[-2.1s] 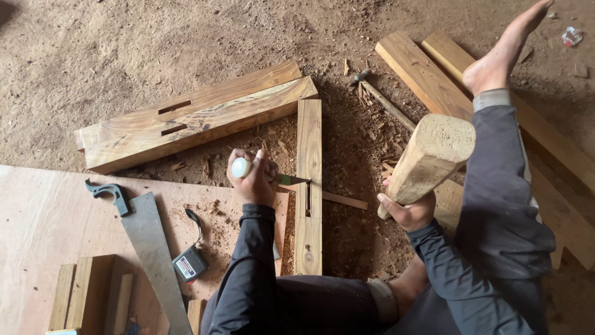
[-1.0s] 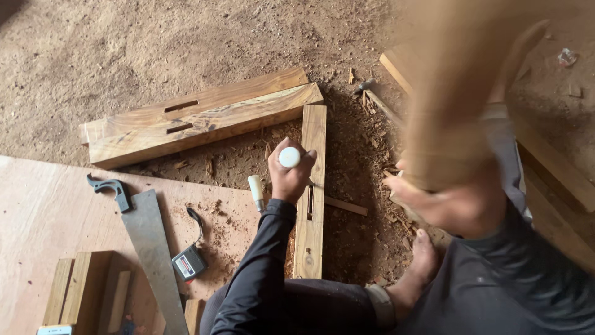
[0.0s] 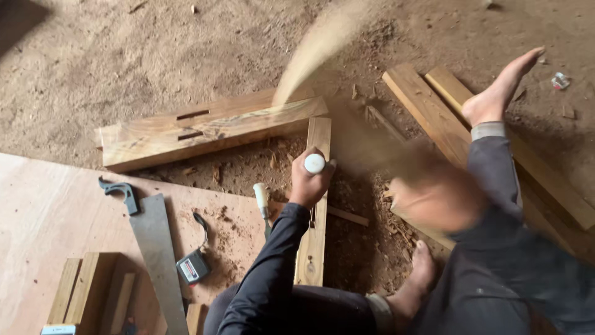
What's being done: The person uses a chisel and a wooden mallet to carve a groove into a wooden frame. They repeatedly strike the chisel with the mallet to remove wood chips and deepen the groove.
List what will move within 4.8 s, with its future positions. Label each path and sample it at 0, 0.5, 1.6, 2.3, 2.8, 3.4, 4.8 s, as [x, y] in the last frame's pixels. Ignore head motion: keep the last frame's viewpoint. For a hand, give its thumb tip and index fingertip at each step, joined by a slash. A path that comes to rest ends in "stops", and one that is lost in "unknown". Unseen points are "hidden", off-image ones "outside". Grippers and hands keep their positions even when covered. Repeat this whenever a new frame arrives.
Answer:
wooden mallet: [367, 130] [353, 166] [365, 163] [446, 181] [469, 186] [467, 185] [465, 175]
white-handled chisel with green band: [313, 171] [317, 166] [327, 177] [352, 168] [333, 180] [317, 162] [330, 165]
left hand: [331, 163]/[324, 166] [335, 162]/[325, 161] [331, 170]/[327, 172] [347, 171]/[337, 179] [333, 177]/[323, 179] [315, 165]/[304, 165] [332, 172]/[322, 182]
right hand: [398, 196]/[397, 156] [408, 199]/[414, 178] [397, 214]/[405, 177] [411, 205]/[412, 193] [417, 201]/[425, 188] [415, 202]/[419, 194] [406, 197]/[421, 180]

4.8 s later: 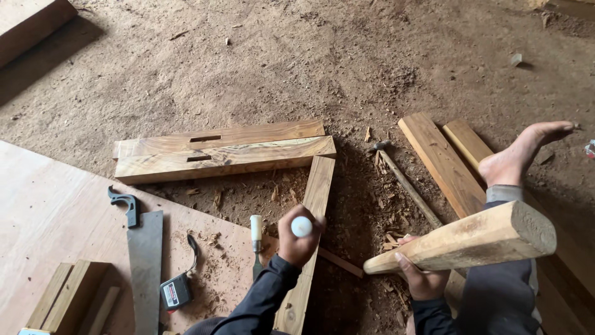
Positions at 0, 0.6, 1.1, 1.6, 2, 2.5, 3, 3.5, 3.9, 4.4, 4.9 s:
wooden mallet: [465, 242] [461, 235] [467, 238] [487, 237] [486, 242] [488, 242] [482, 237] [482, 237] [483, 237] [476, 233] [423, 191]
white-handled chisel with green band: [301, 233] [277, 220] [225, 241] [223, 221] [228, 246] stops
white-handled chisel with wide dark blade: [257, 249] [257, 249] [257, 249] [257, 249] [259, 231] [276, 215] [296, 208] [298, 212] [294, 212] [307, 218] [304, 217]
left hand: [324, 219]/[312, 228] [291, 203]/[282, 204] [231, 191]/[224, 191] [261, 202]/[254, 200] [265, 197]/[258, 195] [267, 186]/[260, 189] [306, 200]/[297, 207] [307, 203]/[297, 211] [302, 202]/[290, 211] [327, 212]/[315, 218] [327, 212]/[314, 217]
right hand: [400, 255]/[417, 238] [400, 251]/[415, 233] [405, 250]/[421, 235] [411, 246]/[425, 234] [408, 248]/[423, 236] [405, 251]/[421, 236] [400, 249]/[416, 234] [398, 247]/[416, 232] [398, 247]/[415, 231] [393, 249]/[411, 231] [396, 257]/[410, 234]

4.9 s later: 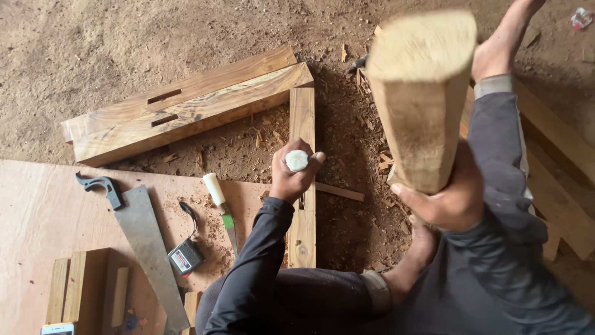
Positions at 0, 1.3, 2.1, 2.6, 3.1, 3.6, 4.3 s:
wooden mallet: [423, 112] [339, 174] [379, 117] [379, 125] [352, 174] [440, 183] [459, 179]
white-handled chisel with wide dark blade: [297, 167] [292, 186] [297, 174] [299, 167] [299, 176] [295, 198] [275, 190]
left hand: [320, 155]/[307, 163] [319, 162]/[310, 161] [317, 164]/[306, 169] [314, 164]/[307, 169] [318, 167]/[309, 173] [312, 182]/[302, 191] [283, 170]/[281, 179]
right hand: [401, 187]/[413, 161] [378, 209]/[372, 182] [408, 194]/[418, 152] [409, 193]/[417, 152] [376, 207]/[384, 168] [384, 204]/[390, 188] [385, 203]/[393, 188]

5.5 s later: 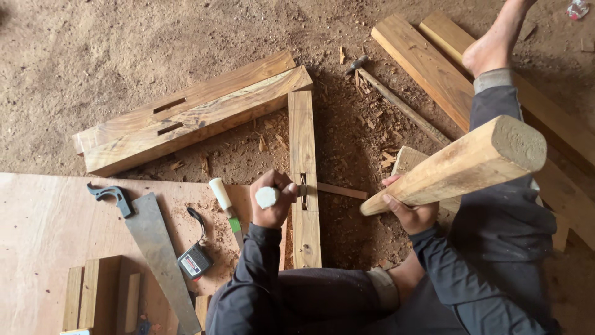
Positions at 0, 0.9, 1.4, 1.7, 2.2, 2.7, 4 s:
wooden mallet: [457, 167] [344, 178] [341, 171] [359, 156] [439, 193] [442, 172] [407, 161]
white-handled chisel with wide dark blade: [281, 194] [297, 190] [296, 178] [303, 177] [313, 189] [284, 189] [303, 190]
left hand: [294, 182]/[283, 192] [323, 171]/[326, 165] [318, 166]/[318, 160] [321, 176]/[312, 176] [329, 183]/[320, 186] [303, 178]/[294, 186] [328, 181]/[314, 187]
right hand: [387, 196]/[394, 181] [392, 203]/[384, 167] [387, 208]/[382, 169] [384, 215]/[386, 182] [378, 215]/[386, 195] [380, 203]/[389, 188] [382, 215]/[390, 191]

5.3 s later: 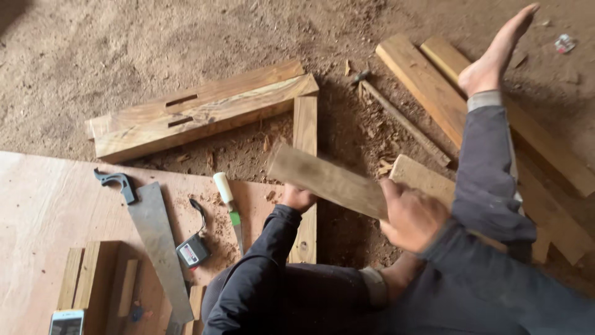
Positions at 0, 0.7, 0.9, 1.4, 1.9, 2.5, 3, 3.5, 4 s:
wooden mallet: [337, 184] [417, 191] [460, 181] [461, 181] [460, 179] [454, 180] stops
white-handled chisel with wide dark blade: [299, 194] [305, 167] [282, 183] [288, 191] stops
left hand: [326, 188]/[326, 180] [323, 155]/[320, 160] [304, 176]/[297, 180] [304, 181]/[292, 188] [305, 180]/[294, 187] [311, 181]/[298, 187] [315, 181]/[303, 187] [311, 181]/[300, 187] [311, 183]/[298, 189]
right hand: [377, 219]/[387, 187] [367, 220]/[381, 194] [388, 213]/[401, 192] [393, 205]/[407, 188] [390, 206]/[404, 186] [387, 208]/[400, 188] stops

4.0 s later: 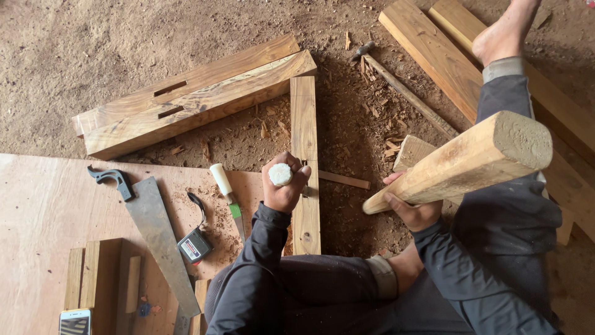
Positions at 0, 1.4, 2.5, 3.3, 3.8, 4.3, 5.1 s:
wooden mallet: [460, 162] [502, 124] [336, 186] [459, 166] [480, 165] [475, 166] [489, 165]
white-handled chisel with wide dark blade: [287, 180] [304, 174] [297, 192] [268, 151] [291, 139] [311, 147] [253, 174]
left hand: [307, 169]/[294, 176] [324, 174]/[317, 175] [319, 186]/[314, 168] [295, 142]/[292, 151] [308, 134]/[296, 122] [338, 143]/[328, 140] [302, 161]/[300, 153]
right hand: [388, 194]/[401, 175] [400, 213]/[410, 202] [386, 217]/[383, 179] [388, 197]/[394, 181] [400, 194]/[411, 173] [418, 184]/[434, 165] [416, 186]/[434, 166]

